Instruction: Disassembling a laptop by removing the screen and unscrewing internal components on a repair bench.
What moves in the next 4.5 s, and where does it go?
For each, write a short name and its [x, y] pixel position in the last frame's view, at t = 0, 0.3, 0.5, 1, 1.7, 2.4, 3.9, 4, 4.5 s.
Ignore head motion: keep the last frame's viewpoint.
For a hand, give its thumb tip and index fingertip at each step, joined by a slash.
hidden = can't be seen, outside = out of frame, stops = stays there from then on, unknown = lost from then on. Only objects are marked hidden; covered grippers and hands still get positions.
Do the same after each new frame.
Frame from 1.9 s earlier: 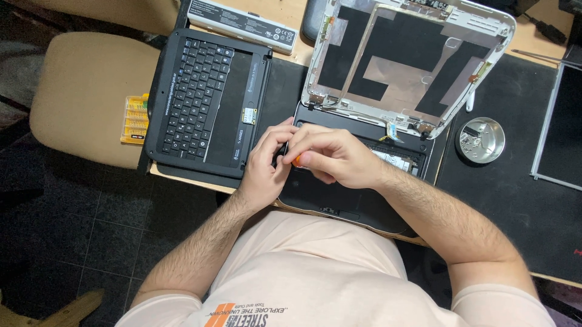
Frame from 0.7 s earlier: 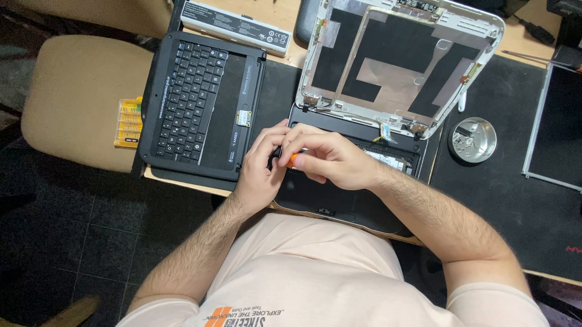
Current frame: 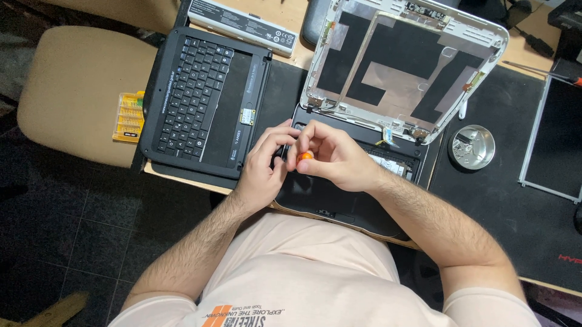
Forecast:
orange-handled screwdriver: [305, 157] [299, 153] [296, 150] [307, 144] [301, 151] [297, 155] [535, 161] [546, 162] [489, 184]
left hand: [276, 159]/[297, 146] [278, 158]/[296, 147] [278, 159]/[298, 141] [278, 157]/[295, 140] [278, 158]/[295, 140] [280, 157]/[297, 140] [281, 145]/[289, 133] [283, 146]/[291, 130] [282, 143]/[291, 115]
right hand: [292, 166]/[294, 150] [299, 152]/[287, 144] [296, 151]/[280, 144] [305, 146]/[294, 126] [298, 157]/[287, 143] [301, 156]/[276, 147] [515, 147]/[514, 152] [530, 148]/[527, 151] [479, 178]/[457, 174]

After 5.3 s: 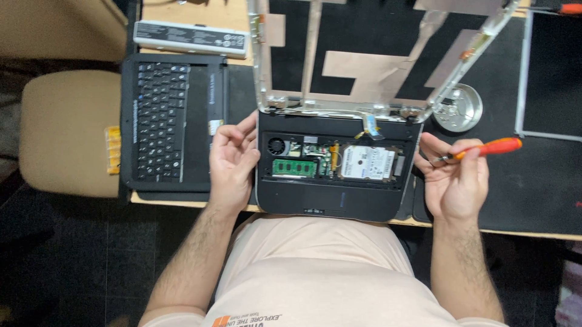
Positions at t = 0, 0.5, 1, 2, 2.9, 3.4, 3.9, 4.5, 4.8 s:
orange-handled screwdriver: [482, 150] [476, 147] [465, 148] [488, 101] [463, 168] [453, 177] [448, 204] [440, 216] [437, 220]
round metal screw dish: [457, 108] [457, 108] [457, 108] [455, 107] [469, 124] stops
left hand: [260, 148]/[241, 142] [256, 147]/[241, 140] [260, 149]/[254, 132] [256, 151]/[258, 131] [310, 225]/[301, 143] [309, 217]/[308, 148] [311, 214]/[313, 166] unknown
right hand: [474, 147]/[456, 153] [468, 145]/[449, 150] [462, 147]/[437, 150] [431, 125]/[487, 79] [453, 164]/[438, 164] [441, 171]/[434, 165] [427, 199]/[448, 195] [422, 208]/[442, 209] [419, 212]/[440, 213]

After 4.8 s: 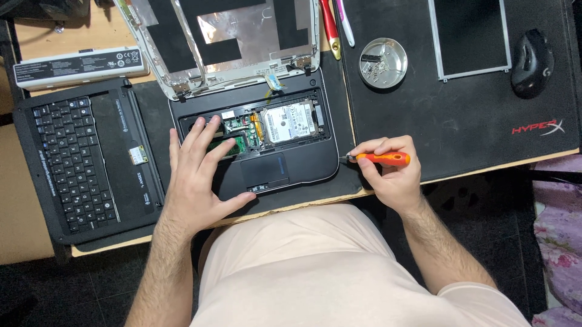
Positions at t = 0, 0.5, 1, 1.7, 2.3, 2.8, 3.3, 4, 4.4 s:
orange-handled screwdriver: [377, 159] [377, 160] [372, 162] [360, 172] hidden hidden [365, 171] [372, 148] [353, 183]
left hand: [258, 193]/[237, 140] [258, 193]/[235, 140] [254, 194]/[235, 140] [256, 196]/[235, 140] [258, 197]/[234, 146] [255, 200]/[238, 152] [254, 200]/[235, 153] [250, 200]/[231, 154] [251, 200]/[231, 153]
right hand: [359, 157]/[378, 151] [357, 163]/[377, 153] [356, 169]/[371, 166] [348, 161]/[345, 160] [343, 186]/[330, 179] [337, 185]/[326, 178] [350, 176]/[372, 160] [360, 155]/[367, 142] [335, 189]/[348, 176]

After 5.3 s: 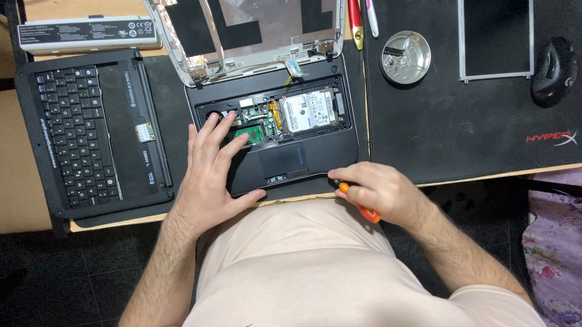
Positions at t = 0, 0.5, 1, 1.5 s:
orange-handled screwdriver: [356, 200] [361, 204] [295, 196] [276, 218]
left hand: [264, 190]/[248, 135] [263, 189]/[248, 135] [249, 193]/[218, 143] [245, 197]/[203, 144]
right hand: [336, 196]/[352, 195] [341, 196]/[366, 203] [276, 205]/[287, 199] [262, 215]/[269, 211]

